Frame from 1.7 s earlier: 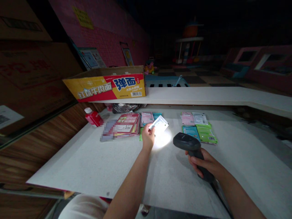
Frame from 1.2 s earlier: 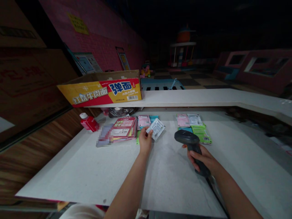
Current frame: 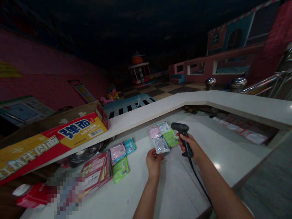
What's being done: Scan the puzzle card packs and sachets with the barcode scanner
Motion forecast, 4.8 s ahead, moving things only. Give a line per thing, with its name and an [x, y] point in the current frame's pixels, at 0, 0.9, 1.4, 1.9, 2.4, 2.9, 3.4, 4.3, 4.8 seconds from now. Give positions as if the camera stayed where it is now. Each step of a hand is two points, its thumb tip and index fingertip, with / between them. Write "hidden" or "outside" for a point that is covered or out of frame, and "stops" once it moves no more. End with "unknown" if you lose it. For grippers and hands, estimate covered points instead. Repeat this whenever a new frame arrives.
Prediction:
black barcode scanner: [184, 137] [184, 137] [181, 142] [170, 157] [170, 157] [171, 154] [170, 158] [180, 140] [184, 136]
green sachet: [120, 170] [120, 170] [120, 170] [128, 169] [136, 169] [134, 151] [134, 150] [132, 151] [149, 141]
left hand: [162, 151]/[157, 149] [160, 155]/[157, 148] [137, 168]/[135, 161] [128, 177]/[126, 176] [133, 173]/[129, 175] [134, 157]/[132, 160] [134, 159]/[133, 161] [133, 157]/[131, 161] [149, 147]/[147, 148]
right hand: [179, 135]/[178, 135] [179, 135]/[177, 136] [176, 141]/[174, 140] [165, 160]/[164, 157] [165, 159]/[164, 158] [167, 157]/[165, 155] [166, 163]/[166, 161] [176, 141]/[175, 140] [180, 134]/[179, 134]

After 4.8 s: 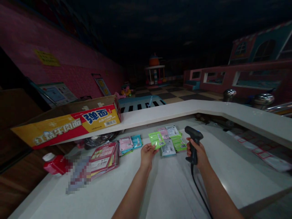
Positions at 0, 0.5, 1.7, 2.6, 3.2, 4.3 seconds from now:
black barcode scanner: [193, 142] [193, 142] [190, 145] [179, 152] [177, 154] [175, 157]
green sachet: [156, 140] [171, 130] [171, 133] stops
pink sachet: [125, 144] [125, 144] [125, 144] [128, 143] [137, 142] [138, 146]
left hand: [156, 145]/[154, 146] [171, 133]/[169, 134] [147, 141]/[148, 139] [128, 147]/[122, 146] [137, 147]/[135, 149] [139, 153]/[138, 153]
right hand: [190, 139]/[188, 139] [189, 139]/[188, 139] [186, 143]/[184, 142] [175, 151]/[173, 151] [172, 154]/[170, 153] [171, 156]/[170, 157]

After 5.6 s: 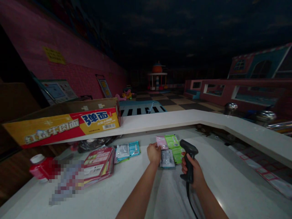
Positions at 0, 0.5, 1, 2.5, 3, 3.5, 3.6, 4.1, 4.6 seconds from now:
black barcode scanner: [189, 158] [188, 158] [187, 161] [184, 164] [183, 164] [177, 170] [174, 173] [171, 181] [172, 179]
silver-white sachet: [122, 151] [122, 151] [120, 151] [138, 156] [131, 160] [134, 157] [133, 157] [131, 157] [131, 157]
left hand: [159, 147]/[159, 145] [157, 150]/[156, 146] [129, 153]/[127, 150] [138, 160]/[139, 161] [137, 159]/[135, 162] [143, 160]/[139, 158] [142, 160]/[139, 158] [138, 159]/[136, 158] [138, 160]/[136, 158]
right hand: [186, 153]/[183, 155] [186, 155]/[183, 155] [183, 159]/[181, 159] [180, 162]/[180, 163] [179, 162]/[179, 164] [174, 169]/[171, 168] [172, 173]/[168, 172] [171, 181]/[165, 184] [172, 178]/[166, 181]

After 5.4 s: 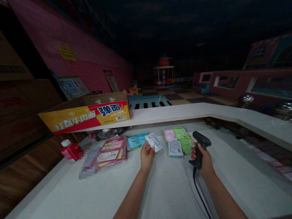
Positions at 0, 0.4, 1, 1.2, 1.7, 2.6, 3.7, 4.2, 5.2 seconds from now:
black barcode scanner: [200, 148] [205, 146] [208, 146] [207, 145] [208, 145] [196, 151] [192, 152] [181, 162] [197, 149]
silver-white sachet: [154, 142] [177, 143] [187, 144] [188, 144] [189, 143] [186, 146] stops
turquoise sachet: [133, 142] [133, 142] [133, 142] [133, 142] [133, 142] [132, 140] [147, 145] [146, 145] [151, 146]
left hand: [156, 146]/[152, 146] [178, 143]/[173, 143] [183, 147]/[180, 142] [187, 155]/[186, 145] [189, 154]/[187, 145] [138, 142]/[133, 141] [148, 147]/[144, 145] [147, 147]/[144, 147] [150, 147]/[147, 148]
right hand: [198, 144]/[195, 145] [202, 142]/[199, 142] [205, 141]/[202, 141] [205, 141]/[202, 141] [205, 141]/[202, 141] [191, 148]/[189, 148] [188, 149]/[185, 149] [178, 165]/[177, 164] [192, 147]/[190, 146]

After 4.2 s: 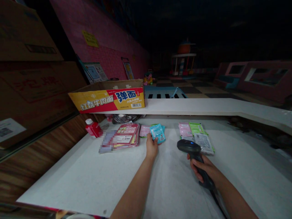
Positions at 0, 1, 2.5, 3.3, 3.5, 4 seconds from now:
black barcode scanner: [195, 158] [216, 148] [221, 147] [218, 148] [215, 148] [197, 157]
turquoise sachet: [157, 134] [164, 135] [190, 141] stops
turquoise sachet: [157, 128] [157, 128] [157, 128] [160, 134] [161, 133] [156, 135]
left hand: [158, 136]/[155, 135] [162, 137]/[158, 137] [186, 148]/[183, 137] [157, 133]/[156, 134] [156, 135]/[155, 136] [153, 138]/[151, 139]
right hand: [191, 159]/[189, 158] [211, 145]/[208, 144] [217, 142]/[214, 141] [214, 143]/[210, 142] [211, 144]/[208, 143] [193, 157]/[188, 153]

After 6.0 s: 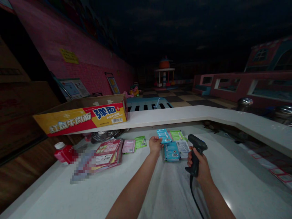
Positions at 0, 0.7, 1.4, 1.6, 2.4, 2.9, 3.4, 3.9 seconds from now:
black barcode scanner: [196, 153] [195, 152] [194, 154] [193, 156] [192, 155] [180, 163] [176, 170] [177, 168]
pink sachet: [129, 146] [129, 146] [127, 146] [130, 146] [135, 147] [138, 147] stops
left hand: [162, 137]/[159, 139] [167, 142]/[165, 142] [138, 149]/[134, 142] [137, 152]/[132, 147] unknown
right hand: [192, 148]/[191, 148] [191, 147]/[189, 148] [189, 151]/[188, 151] [188, 152]/[188, 151] [187, 152]/[186, 151] [175, 161]/[173, 159] [171, 171]/[170, 169] [171, 169]/[171, 167]

